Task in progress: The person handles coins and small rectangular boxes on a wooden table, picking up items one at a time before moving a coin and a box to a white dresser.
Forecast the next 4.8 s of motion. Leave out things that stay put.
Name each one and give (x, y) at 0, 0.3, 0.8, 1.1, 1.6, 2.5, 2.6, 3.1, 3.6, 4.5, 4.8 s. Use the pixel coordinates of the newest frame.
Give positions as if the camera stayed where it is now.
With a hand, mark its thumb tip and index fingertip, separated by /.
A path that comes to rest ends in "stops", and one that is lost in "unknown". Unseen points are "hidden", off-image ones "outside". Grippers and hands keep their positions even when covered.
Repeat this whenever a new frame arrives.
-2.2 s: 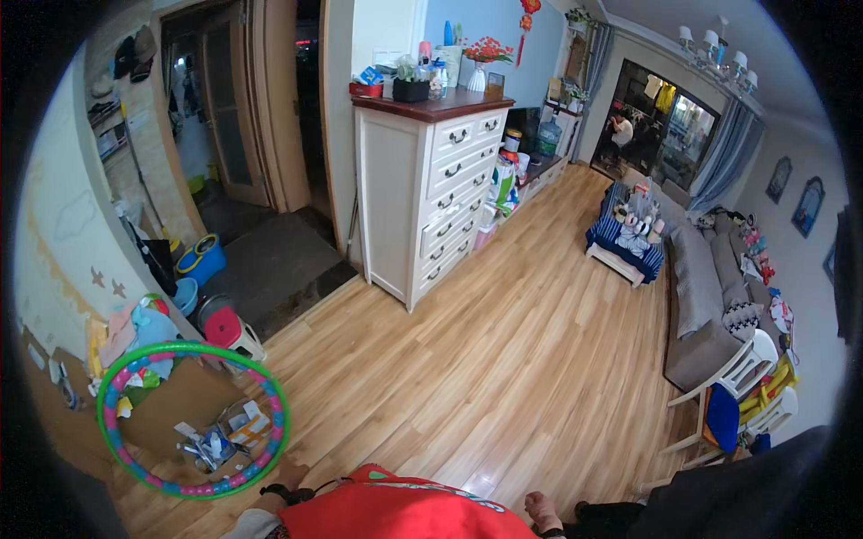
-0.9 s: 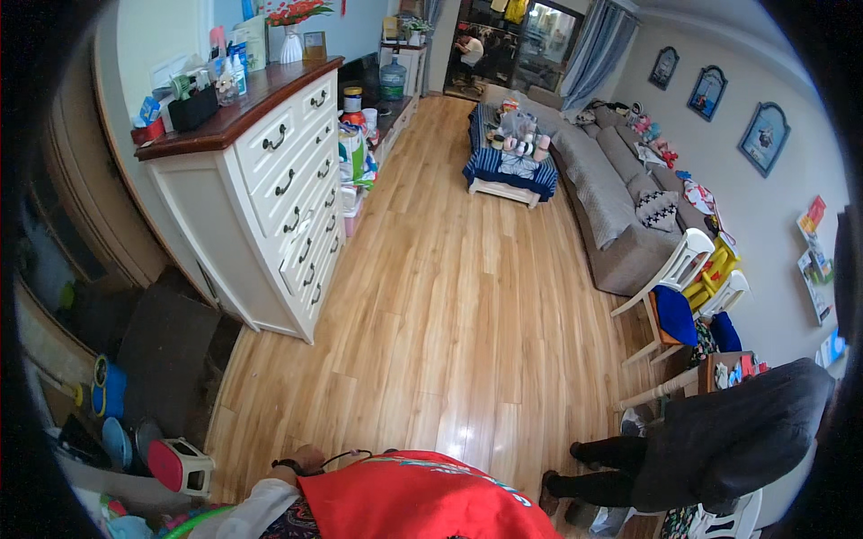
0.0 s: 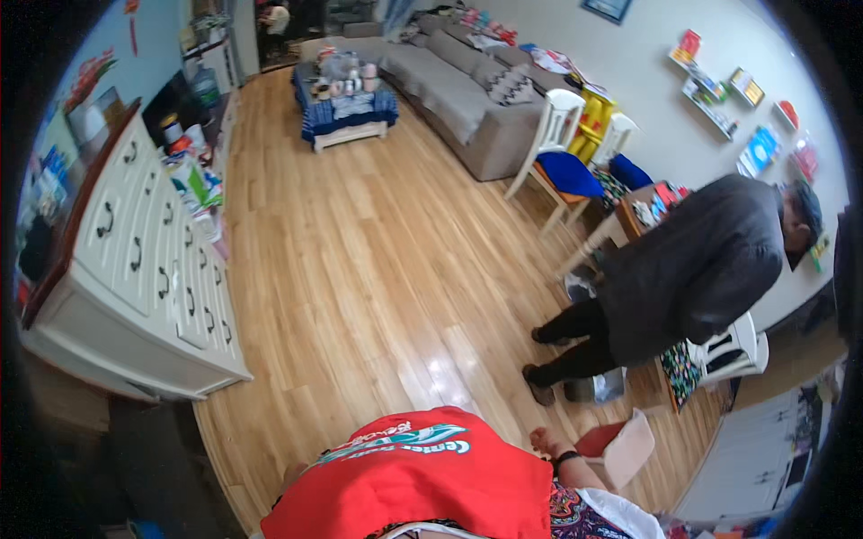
silver coins: hidden hidden hidden hidden (651, 238) (651, 238) (653, 237) (661, 228) (668, 220) (661, 198) (662, 196)
left hand: (311, 471)/(312, 476) (317, 453)/(318, 457) (334, 406)/(332, 411) (370, 323)/(371, 329) (390, 263)/(385, 262) (538, 171)/(538, 174) (544, 174)/(544, 176) (600, 183)/(600, 186) (642, 190)/(641, 195) (662, 199)/(664, 210) (662, 197)/(665, 209)
right hand: (530, 438)/(530, 441) (534, 446)/(533, 447) (533, 388)/(531, 389) (546, 357)/(546, 357) (554, 308)/(554, 311) (651, 246)/(653, 252) (648, 246)/(651, 252) (645, 247)/(647, 250) (670, 228)/(669, 228) (647, 220)/(653, 226) (643, 217)/(649, 221)

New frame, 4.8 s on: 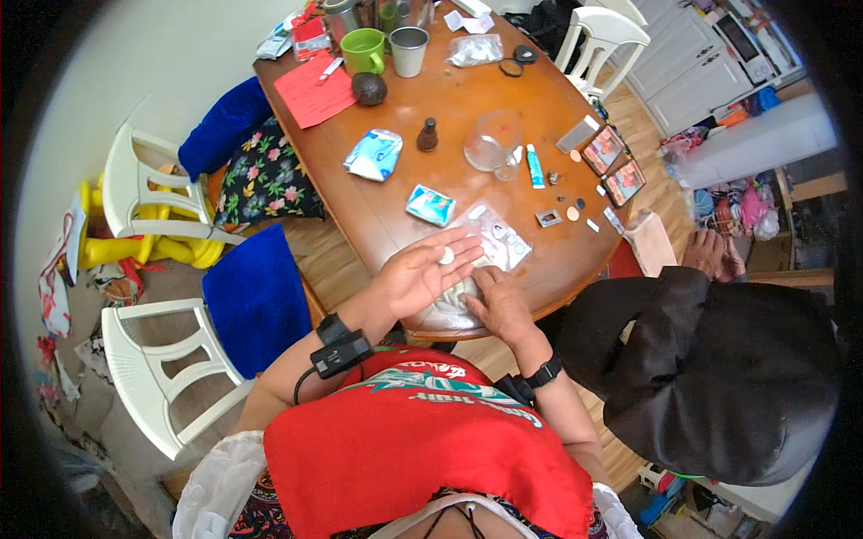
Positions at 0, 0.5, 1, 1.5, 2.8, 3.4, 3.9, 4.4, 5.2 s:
silver coins: (445, 255) (391, 286) (379, 291) (441, 277) hidden hidden (429, 272) (405, 270) (383, 273)
black coin-like disc: (580, 203) (580, 203) (585, 204) (547, 223) (459, 253) (448, 255) (429, 263) (409, 259) (389, 262)
left hand: (440, 245)/(469, 231) (392, 277)/(404, 269) (376, 279)/(386, 274) (435, 265)/(454, 261) (433, 257)/(446, 253) (438, 259)/(441, 258) (417, 264)/(438, 264) (399, 254)/(416, 259) (379, 259)/(392, 264)
right hand: (468, 298)/(473, 273) (587, 210)/(590, 208) (583, 205)/(591, 209) (553, 227)/(553, 221) (470, 257)/(473, 249) (453, 275)/(458, 251) (438, 281)/(435, 256) (437, 280)/(438, 257) (521, 239)/(526, 239)

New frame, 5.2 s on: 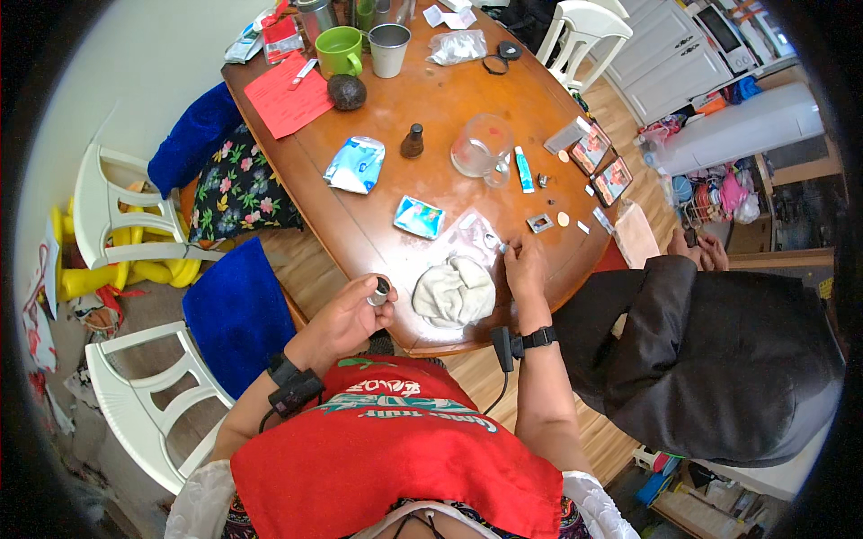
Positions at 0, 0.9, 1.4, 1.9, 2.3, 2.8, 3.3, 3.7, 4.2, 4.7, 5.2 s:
silver coins: (376, 298) hidden hidden (358, 293) (349, 295) (365, 296) (362, 301) stops
black coin-like disc: (382, 286) (377, 284) (365, 277) (362, 280) (352, 282) (371, 283) (369, 287) (368, 290) stops
small clear rectangular box: (539, 222) (539, 222) (539, 222) (537, 223) (538, 223) (554, 228) (560, 224) (571, 221) (575, 221) (578, 226) (569, 232)
left hand: (370, 281)/(384, 285) (370, 285)/(379, 280) (356, 275)/(370, 271) (353, 272)/(367, 280) (342, 275)/(357, 281) (362, 276)/(374, 284) (361, 281)/(373, 286) (361, 286)/(372, 288) (357, 289)/(368, 287) (351, 290)/(362, 286) (357, 292)/(368, 290)
right hand: (512, 245)/(517, 245) (503, 260)/(512, 261) (504, 265)/(508, 255) (546, 228)/(550, 219) (539, 231)/(534, 237) (548, 238)/(552, 237) (554, 234)/(559, 235) (564, 229)/(564, 236) (571, 231)/(576, 233) (567, 237)/(575, 234) (567, 239)/(571, 243)

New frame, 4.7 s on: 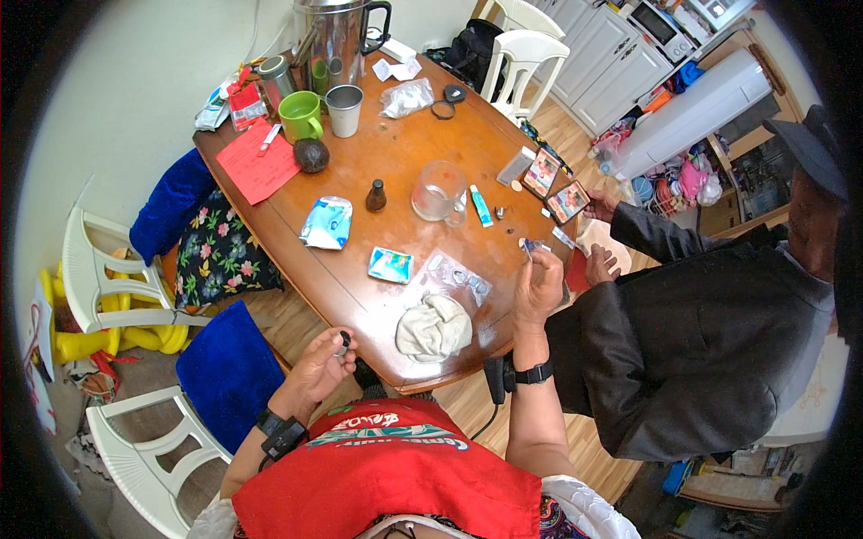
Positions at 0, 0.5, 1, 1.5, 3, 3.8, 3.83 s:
small clear rectangular box: (534, 248) (525, 255) (479, 265) (439, 283) (406, 303) stops
small blue sticker: hidden (517, 259) (472, 269) (437, 281) (412, 294) (406, 319) (406, 320)
left hand: (338, 338)/(347, 334) (344, 339)/(353, 336) (396, 305)/(414, 299) (428, 289)/(426, 287) (408, 309)/(408, 300) (390, 314)/(396, 315) (390, 315)/(396, 315)
right hand: (526, 260)/(532, 256) (524, 261)/(529, 264) (478, 274)/(485, 273) (439, 295)/(443, 291) (422, 310)/(422, 305) (415, 314)/(416, 311) (414, 314)/(416, 312)

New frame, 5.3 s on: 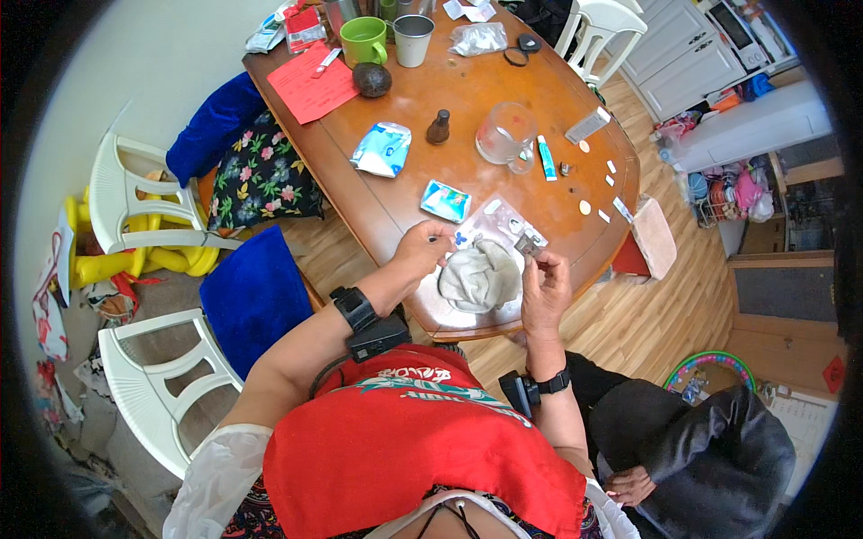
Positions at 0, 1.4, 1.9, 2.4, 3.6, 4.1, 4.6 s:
small clear rectangular box: (527, 247) (681, 269) (521, 255) (501, 258) (633, 340) (662, 401) (669, 372)
small blue sticker: (458, 239) (442, 243) (428, 239) (431, 237) (598, 316) hidden hidden
left hand: (451, 242)/(453, 239) (438, 247)/(445, 242) (426, 244)/(432, 237) (428, 246)/(436, 240) (596, 318)/(593, 313) (661, 274)/(660, 273) (661, 271)/(663, 275)
right hand: (525, 262)/(534, 259) (662, 271)/(664, 274) (519, 266)/(528, 266) (501, 268)/(508, 267) (629, 346)/(633, 347) (659, 404)/(660, 408) (667, 377)/(668, 380)

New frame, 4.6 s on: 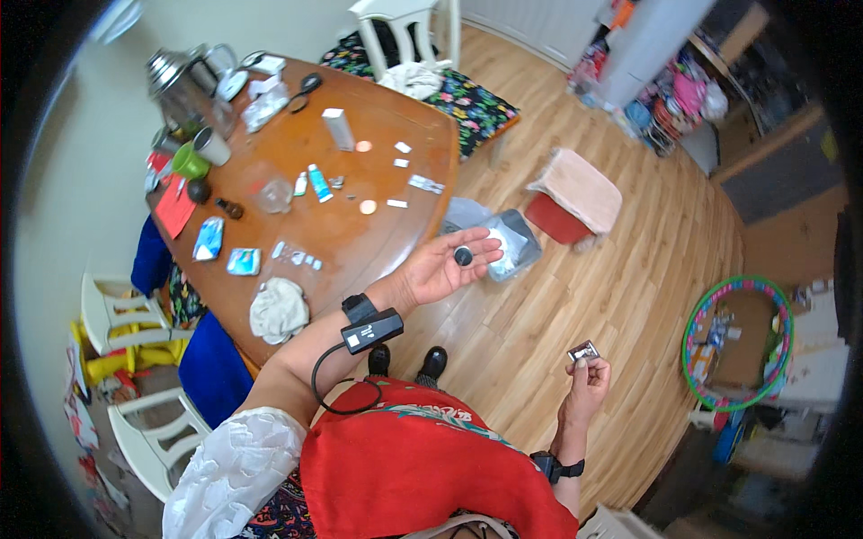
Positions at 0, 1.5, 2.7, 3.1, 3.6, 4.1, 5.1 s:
black coin-like disc: (462, 256) (265, 323) hidden hidden hidden hidden hidden
small clear rectangular box: (583, 353) (387, 327) (312, 319) (346, 334) (336, 340) (327, 342) (329, 280)
left hand: (462, 231)/(486, 233) (264, 316)/(270, 271) (309, 331)/(316, 321) (341, 343)/(346, 334) (333, 347)/(337, 341) (315, 346)/(323, 341) (296, 312)/(297, 299)
right hand: (581, 360)/(585, 363) (392, 341)/(393, 340) (313, 333)/(313, 329) (351, 353)/(351, 344) (340, 353)/(345, 333) (329, 341)/(330, 331) (329, 277)/(332, 275)

